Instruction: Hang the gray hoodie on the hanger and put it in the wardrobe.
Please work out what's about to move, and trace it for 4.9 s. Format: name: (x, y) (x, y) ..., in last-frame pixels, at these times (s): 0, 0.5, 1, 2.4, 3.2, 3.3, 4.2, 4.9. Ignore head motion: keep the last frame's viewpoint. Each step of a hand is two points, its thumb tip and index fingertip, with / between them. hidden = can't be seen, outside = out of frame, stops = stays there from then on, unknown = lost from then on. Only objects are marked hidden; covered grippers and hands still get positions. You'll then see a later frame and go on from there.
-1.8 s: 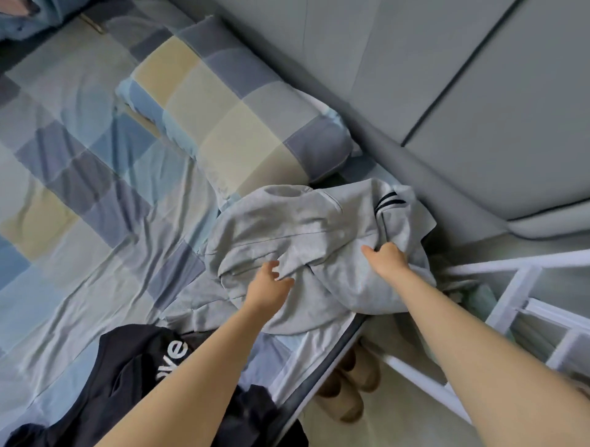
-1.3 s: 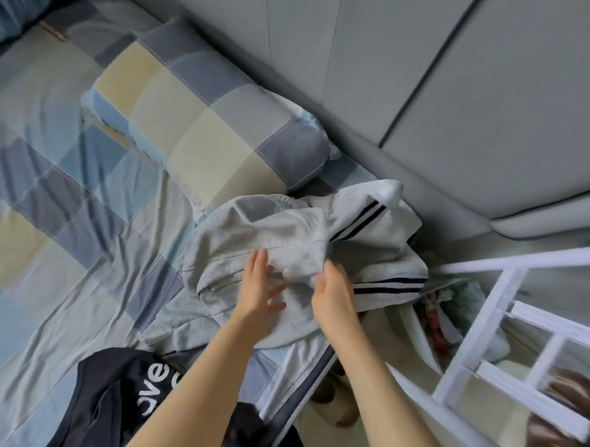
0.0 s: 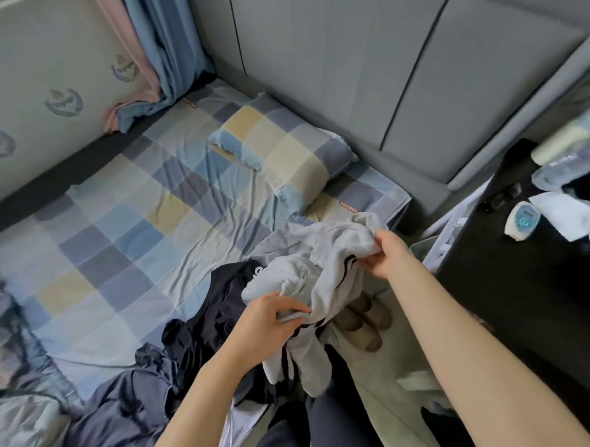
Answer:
gray zip hoodie with striped sleeves: (313, 277) outside hidden hidden hidden hidden hidden hidden
left hand: (305, 319)/(313, 312) (344, 358)/(323, 293) outside unknown
right hand: (372, 236)/(362, 235) (425, 436)/(422, 390) unknown

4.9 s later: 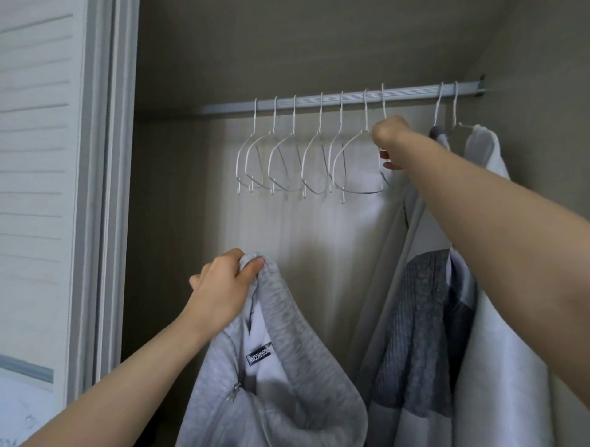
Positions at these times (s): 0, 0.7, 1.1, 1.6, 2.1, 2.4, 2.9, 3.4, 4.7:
gray zip hoodie with striped sleeves: (263, 382) outside outside outside outside hidden hidden hidden hidden
white wire hanger: (384, 152) (427, 212) outside outside outside outside outside outside outside
left hand: (258, 254)/(242, 279) (242, 302)/(234, 319) (224, 407)/(203, 403) (180, 385)/(152, 409) outside outside outside unknown
right hand: (381, 132)/(376, 139) (420, 198)/(420, 216) outside outside outside outside outside outside outside

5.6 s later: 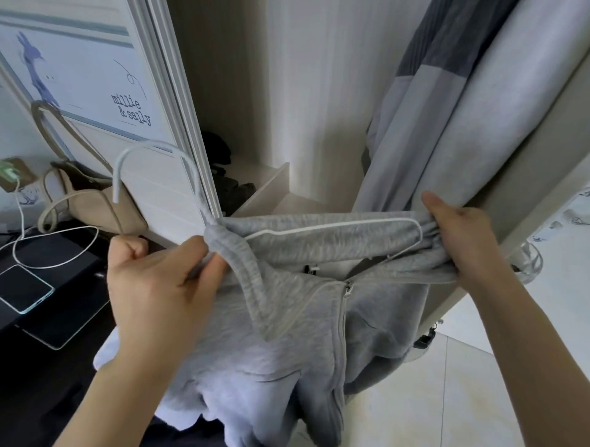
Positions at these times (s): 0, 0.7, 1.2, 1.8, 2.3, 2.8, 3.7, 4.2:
gray zip hoodie with striped sleeves: (295, 332) (278, 340) (287, 332) (292, 315) (278, 232) (271, 85) (407, 13) outside
white wire hanger: (258, 238) (275, 250) (291, 218) (335, 185) outside outside outside outside
left hand: (206, 228)/(198, 281) (261, 247)/(230, 286) (207, 225)/(190, 264) (207, 179)/(182, 217) (209, 62)/(207, 34) (391, 174)/outside (345, 22)/(354, 39) outside
right hand: (424, 190)/(424, 227) (331, 236)/(346, 247) (409, 213)/(413, 230) (417, 220)/(407, 241) (361, 79)/(351, 89) outside outside outside

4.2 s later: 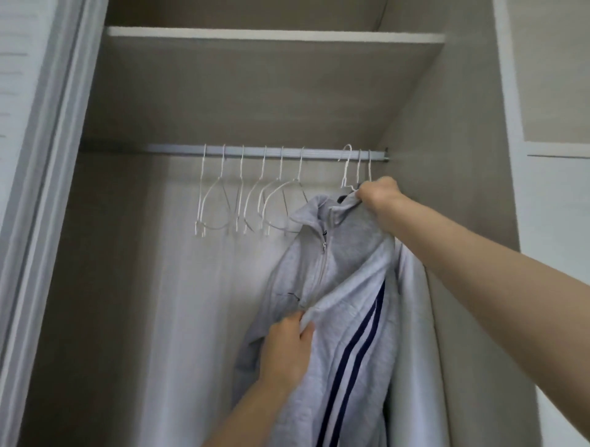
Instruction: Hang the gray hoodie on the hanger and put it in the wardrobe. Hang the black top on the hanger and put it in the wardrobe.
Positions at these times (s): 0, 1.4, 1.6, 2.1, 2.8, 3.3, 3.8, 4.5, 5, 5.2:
gray zip hoodie with striped sleeves: (332, 327) (317, 354) (312, 400) outside stops
white wire hanger: (345, 187) (331, 178) (331, 178) hidden hidden hidden hidden hidden hidden hidden
left hand: (310, 319)/(310, 333) (298, 347)/(296, 338) (283, 408)/(280, 383) unknown
right hand: (360, 191)/(363, 189) (324, 258)/(331, 231) (318, 318)/(323, 285) outside unknown

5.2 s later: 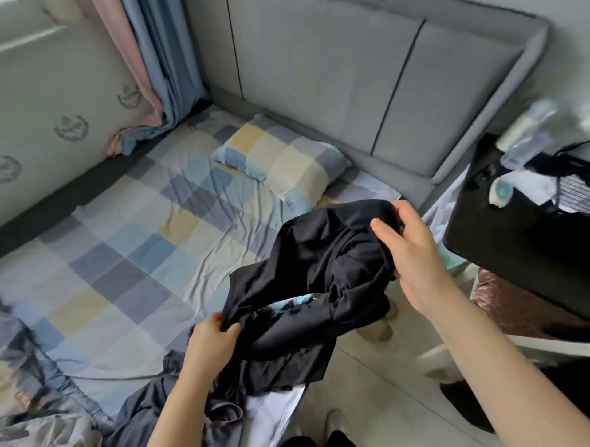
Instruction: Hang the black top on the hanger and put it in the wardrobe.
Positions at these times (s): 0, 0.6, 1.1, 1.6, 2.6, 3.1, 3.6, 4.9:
black top with cartoon print: (313, 286) (419, 358) outside outside hidden hidden hidden hidden
left hand: (237, 323)/(228, 315) (406, 262)/(429, 264) outside outside unknown
right hand: (370, 219)/(366, 211) (529, 410)/(513, 387) outside unknown

